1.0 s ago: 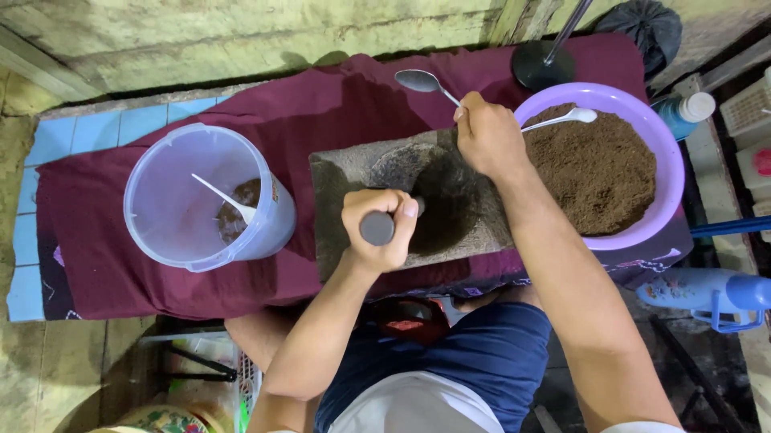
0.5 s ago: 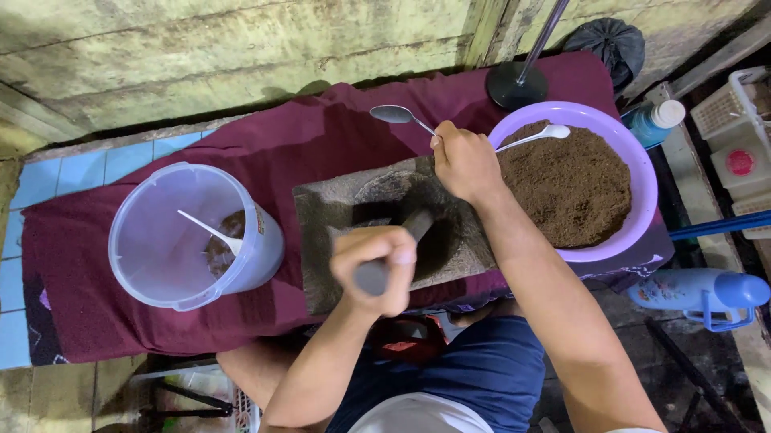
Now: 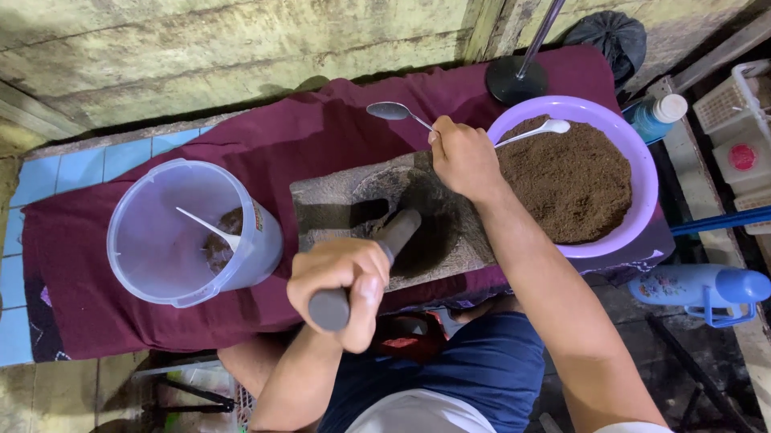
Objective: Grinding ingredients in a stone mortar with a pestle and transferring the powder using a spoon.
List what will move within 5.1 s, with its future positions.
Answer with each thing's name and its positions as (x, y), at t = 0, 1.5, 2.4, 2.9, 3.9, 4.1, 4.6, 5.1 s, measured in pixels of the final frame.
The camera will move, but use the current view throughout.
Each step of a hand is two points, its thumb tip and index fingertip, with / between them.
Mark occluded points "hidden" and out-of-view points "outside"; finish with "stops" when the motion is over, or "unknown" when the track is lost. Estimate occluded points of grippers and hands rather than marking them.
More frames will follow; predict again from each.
dark grey pestle: (375, 257) (382, 257) (359, 279) (366, 268) (382, 262) (365, 266) (367, 268) (372, 264)
left hand: (379, 262)/(362, 310) (406, 245)/(387, 282) (372, 265)/(344, 297) (385, 256)/(362, 289) (408, 271)/(389, 306) (385, 262)/(362, 298) (387, 271)/(370, 303) (397, 270)/(378, 297)

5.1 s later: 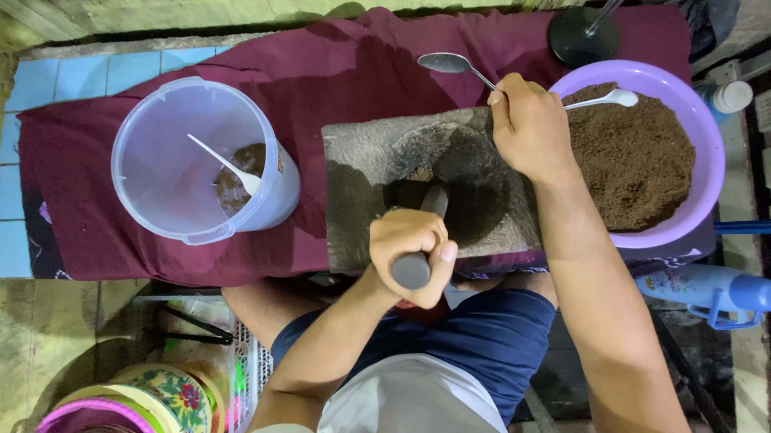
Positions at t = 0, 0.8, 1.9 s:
dark grey pestle: (423, 230) (420, 232) (407, 208)
left hand: (456, 242)/(422, 268) (448, 223)/(413, 265) (431, 176)/(399, 218)

